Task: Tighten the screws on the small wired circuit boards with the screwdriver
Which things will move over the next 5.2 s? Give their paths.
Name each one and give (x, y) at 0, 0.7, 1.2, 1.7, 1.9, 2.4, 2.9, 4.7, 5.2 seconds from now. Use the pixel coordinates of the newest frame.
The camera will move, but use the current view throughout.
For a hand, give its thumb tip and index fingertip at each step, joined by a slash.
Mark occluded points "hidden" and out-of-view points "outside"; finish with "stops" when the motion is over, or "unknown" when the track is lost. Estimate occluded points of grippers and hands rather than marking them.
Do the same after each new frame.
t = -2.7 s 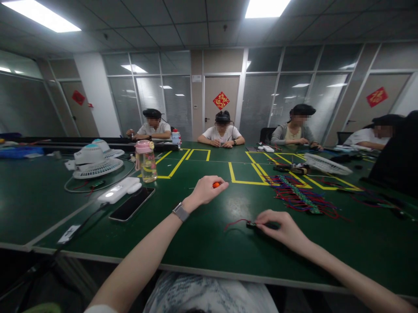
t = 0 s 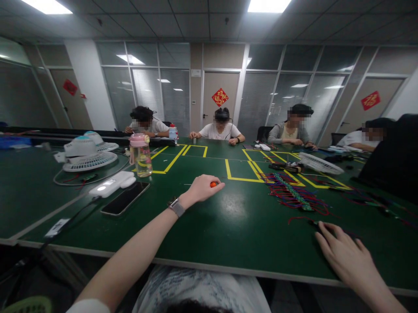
orange-handled screwdriver: (212, 184) (212, 185) (213, 185) (213, 186) (212, 185) (212, 186) (213, 187) (218, 198) (217, 198)
small circuit board with red and blue wires: (311, 222) (310, 212) (309, 211) (309, 210) (309, 210) (308, 208) (309, 210) hidden hidden
left hand: (225, 184)/(221, 188) (225, 184)/(221, 189) (225, 185)/(221, 189) (225, 186)/(220, 189) (225, 185)/(221, 189) (225, 186)/(220, 190) (225, 186)/(220, 190) (227, 199)/(222, 199) (228, 200)/(221, 201)

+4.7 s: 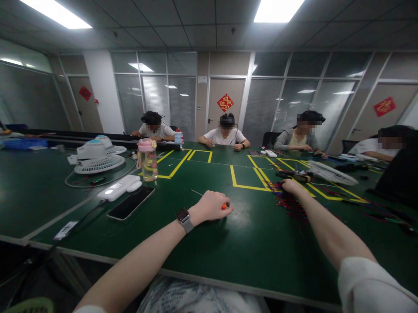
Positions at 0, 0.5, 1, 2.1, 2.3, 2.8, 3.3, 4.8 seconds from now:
orange-handled screwdriver: (223, 206) (223, 206) (223, 206) (224, 207) (224, 203) (222, 194) (227, 199) (236, 198)
small circuit board with red and blue wires: hidden hidden hidden hidden (238, 181) (228, 224) stops
left hand: (234, 208)/(227, 208) (234, 209)/(227, 209) (234, 208)/(227, 208) (234, 209)/(228, 208) (234, 204)/(229, 203) (226, 169)/(223, 178) (231, 176)/(228, 185) (246, 191)/(249, 186)
right hand: (284, 185)/(282, 184) (281, 183)/(282, 184) (263, 178)/(266, 180) unknown

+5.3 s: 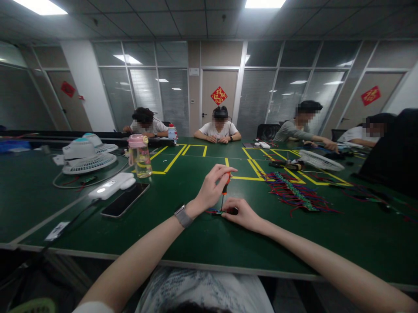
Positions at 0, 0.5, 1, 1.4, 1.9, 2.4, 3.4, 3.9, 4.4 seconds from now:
orange-handled screwdriver: (225, 189) (223, 186) (228, 186) (223, 180) stops
small circuit board with red and blue wires: (219, 213) (219, 212) (221, 205) stops
left hand: (231, 175)/(238, 173) (228, 174)/(233, 166) (236, 176)/(240, 170) (225, 165)/(231, 163) (227, 171)/(229, 165) (225, 169)/(229, 165) (231, 177)/(238, 167) (228, 174)/(234, 164) (230, 177)/(234, 165)
right hand: (223, 215)/(221, 215) (224, 214)/(221, 213) (225, 207)/(224, 207) stops

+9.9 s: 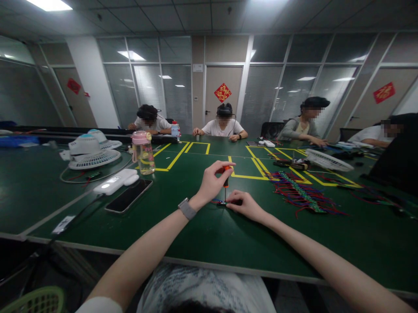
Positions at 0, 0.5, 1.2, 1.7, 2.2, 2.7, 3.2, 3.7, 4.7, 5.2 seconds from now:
orange-handled screwdriver: (225, 183) (227, 183) (226, 183) (225, 182) (225, 182) (227, 183) (229, 193) stops
left hand: (232, 169)/(236, 165) (233, 171)/(237, 164) (231, 169)/(235, 162) (230, 170)/(233, 163) (232, 170)/(235, 163) (233, 172)/(236, 167) (240, 183)/(247, 174) (241, 182)/(244, 172) stops

